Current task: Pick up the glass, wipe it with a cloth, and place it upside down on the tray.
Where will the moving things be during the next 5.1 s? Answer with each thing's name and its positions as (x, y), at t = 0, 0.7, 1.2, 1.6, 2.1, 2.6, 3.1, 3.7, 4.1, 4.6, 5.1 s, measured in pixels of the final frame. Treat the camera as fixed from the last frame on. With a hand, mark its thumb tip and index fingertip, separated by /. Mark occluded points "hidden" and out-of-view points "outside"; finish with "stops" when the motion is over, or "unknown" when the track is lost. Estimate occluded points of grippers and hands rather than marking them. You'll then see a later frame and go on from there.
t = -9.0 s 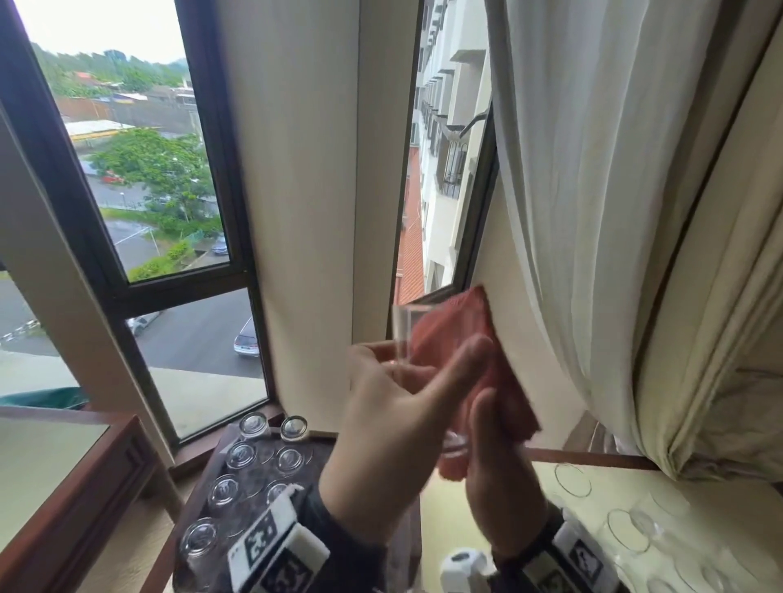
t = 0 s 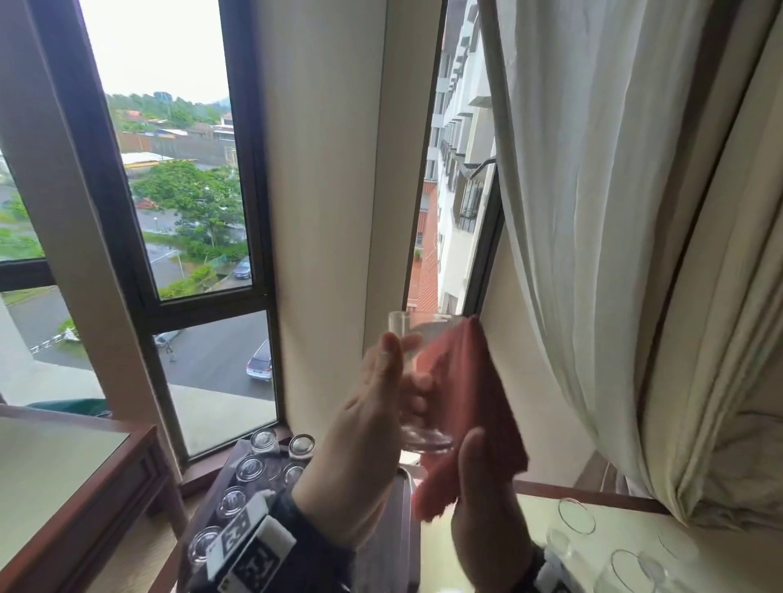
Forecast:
clear drinking glass: (423, 381) (385, 347) (397, 372) (453, 405) (479, 415) (464, 411) (465, 414) (461, 409) (470, 402) (422, 362) (459, 358)
red cloth: hidden (398, 464) (473, 378) (504, 364) (515, 376) (510, 359) (501, 356) (515, 365) (539, 377) (482, 391) (474, 418)
left hand: (393, 352)/(432, 351) (424, 353)/(391, 308) (410, 414)/(376, 366) (452, 460)/(423, 384) (475, 460)/(452, 385) (464, 449)/(440, 379) (468, 454)/(437, 386) (476, 453)/(430, 396) (494, 430)/(454, 404) (442, 363)/(460, 363) (461, 374)/(473, 384)

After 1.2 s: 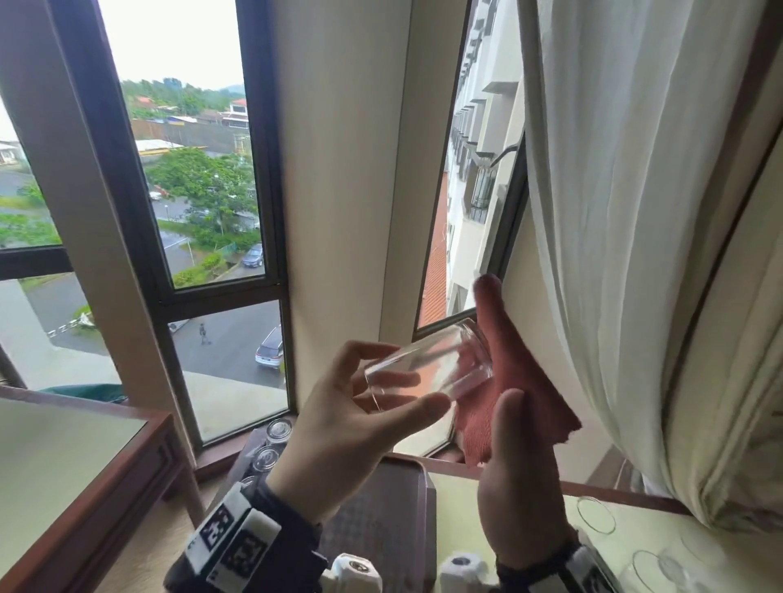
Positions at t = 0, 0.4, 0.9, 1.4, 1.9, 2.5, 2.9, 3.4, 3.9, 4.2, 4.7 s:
clear drinking glass: (429, 370) (493, 407) (518, 418) (501, 413) (502, 416) (496, 410) (504, 403) (454, 360) (494, 357) (466, 365) (492, 383)
red cloth: (514, 379) (544, 365) (558, 378) (555, 360) (545, 357) (557, 366) (585, 380) (519, 392) (509, 420) (492, 411) (490, 396)
left hand: (446, 415)/(406, 363) (493, 466)/(459, 384) (515, 466)/(487, 386) (503, 454)/(474, 379) (506, 459)/(470, 385) (515, 457)/(461, 395) (533, 434)/(485, 404) (478, 362)/(493, 362) (498, 374)/(507, 384) (469, 358)/(491, 369) (493, 404)/(493, 387)
right hand: (453, 396)/(491, 324) (588, 376)/(551, 377) (567, 381)/(538, 382) (564, 385)/(531, 361) (549, 369)/(515, 366) (581, 378)/(545, 397) (596, 394)/(563, 370) (525, 433)/(519, 377) (470, 434)/(475, 374) (468, 454)/(486, 406) (456, 459)/(464, 405)

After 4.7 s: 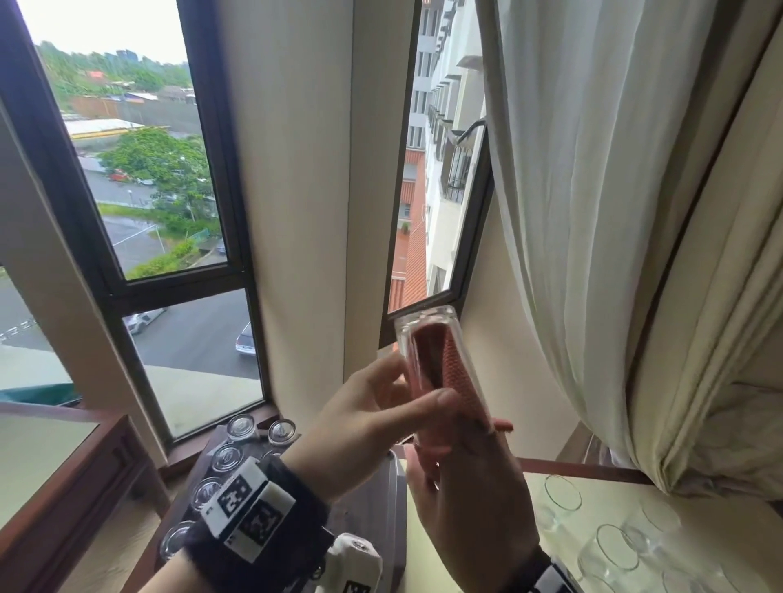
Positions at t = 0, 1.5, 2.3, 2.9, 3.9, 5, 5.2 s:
clear drinking glass: (440, 377) (422, 374) (421, 368) (433, 384) (434, 378) (443, 388) (450, 395)
red cloth: (443, 389) (418, 389) (428, 389) (434, 396) (441, 416) (448, 402) (455, 412)
left hand: (440, 401)/(444, 381) (421, 395)/(422, 395) (423, 337)/(423, 352) (442, 342)/(433, 373) (410, 351)/(432, 329) (453, 364)/(440, 376) (436, 376)/(451, 359)
right hand: (407, 457)/(414, 401) (398, 432)/(377, 379) (392, 436)/(393, 373) (397, 440)/(412, 440) (465, 388)/(417, 360) (423, 461)/(420, 435) (425, 480)/(418, 453)

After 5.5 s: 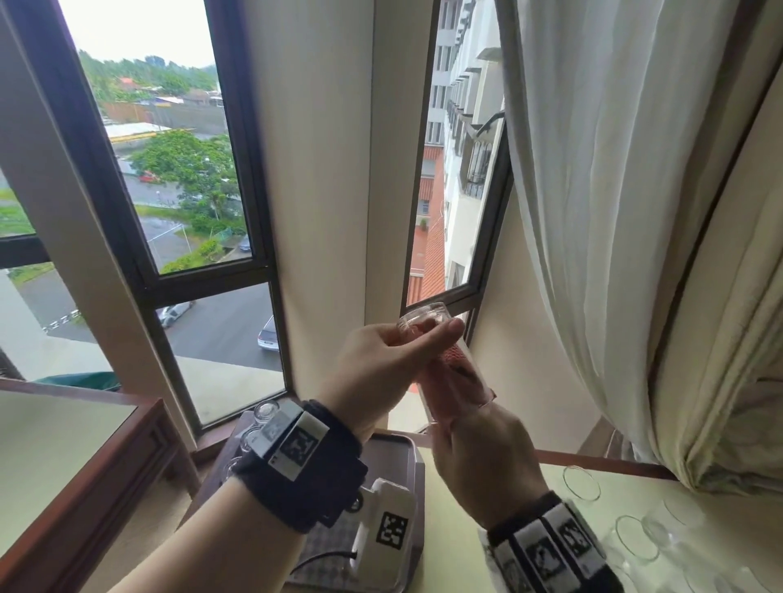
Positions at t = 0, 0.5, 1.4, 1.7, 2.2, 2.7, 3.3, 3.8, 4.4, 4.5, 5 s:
clear drinking glass: (447, 366) (437, 366) (388, 416) (320, 416) (276, 522) (285, 534) (280, 528) (278, 540) stops
red cloth: (450, 379) (444, 386) (386, 439) (399, 488) (361, 578) outside outside outside outside outside (632, 358)
clear drinking glass: hidden hidden hidden hidden outside outside outside outside (606, 587) (607, 567) (574, 401)
left hand: (461, 328)/(445, 355) (404, 347)/(421, 340) (344, 402)/(365, 379) (295, 409)/(300, 389) (287, 528)/(267, 495) (294, 542)/(273, 509) (297, 532)/(266, 500) (571, 587)/(548, 522) outside/(593, 538) (626, 566)/(580, 514) (573, 350)/(585, 362)
right hand: (428, 430)/(431, 412) (460, 384)/(430, 387) (351, 500)/(346, 440) (379, 518)/(369, 491) (362, 587)/(350, 569) outside/(347, 573) outside outside outside outside (606, 385)/(590, 351)

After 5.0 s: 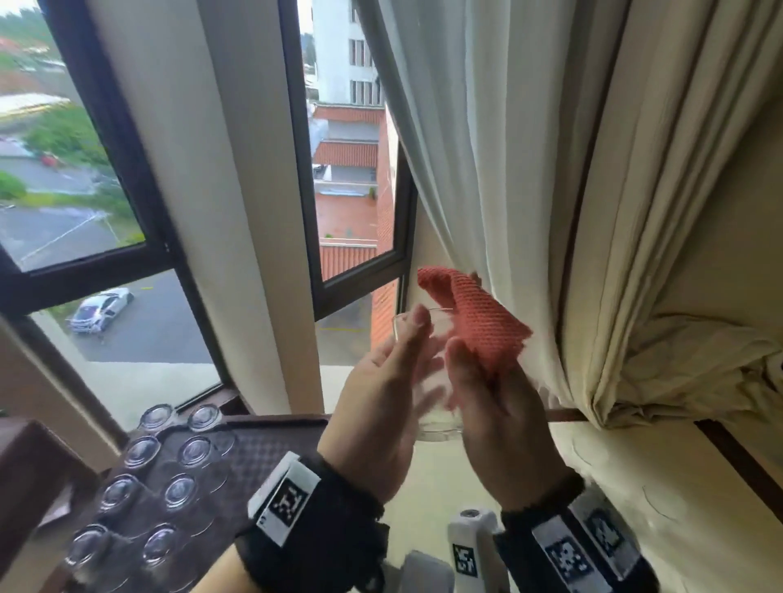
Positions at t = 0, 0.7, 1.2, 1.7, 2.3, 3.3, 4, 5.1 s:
red cloth: (480, 318) (323, 290) (305, 297) (270, 329) (290, 355) (265, 311) (284, 367) (281, 381)
clear drinking glass: (429, 373) (316, 294) (300, 295) (275, 290) (260, 303) (272, 316) (265, 299) (253, 285)
left hand: (423, 315)/(450, 325) (276, 230)/(347, 251) (269, 223)/(350, 266) (235, 214)/(323, 253) (227, 237)/(305, 259) (257, 246)/(319, 277) (201, 236)/(309, 269) (189, 199)/(282, 250)
right hand: (450, 353)/(439, 315) (322, 343)/(340, 264) (307, 345)/(298, 268) (278, 380)/(250, 304) (268, 403)/(257, 340) (268, 354)/(252, 272) (252, 433)/(257, 349) (240, 549)/(285, 496)

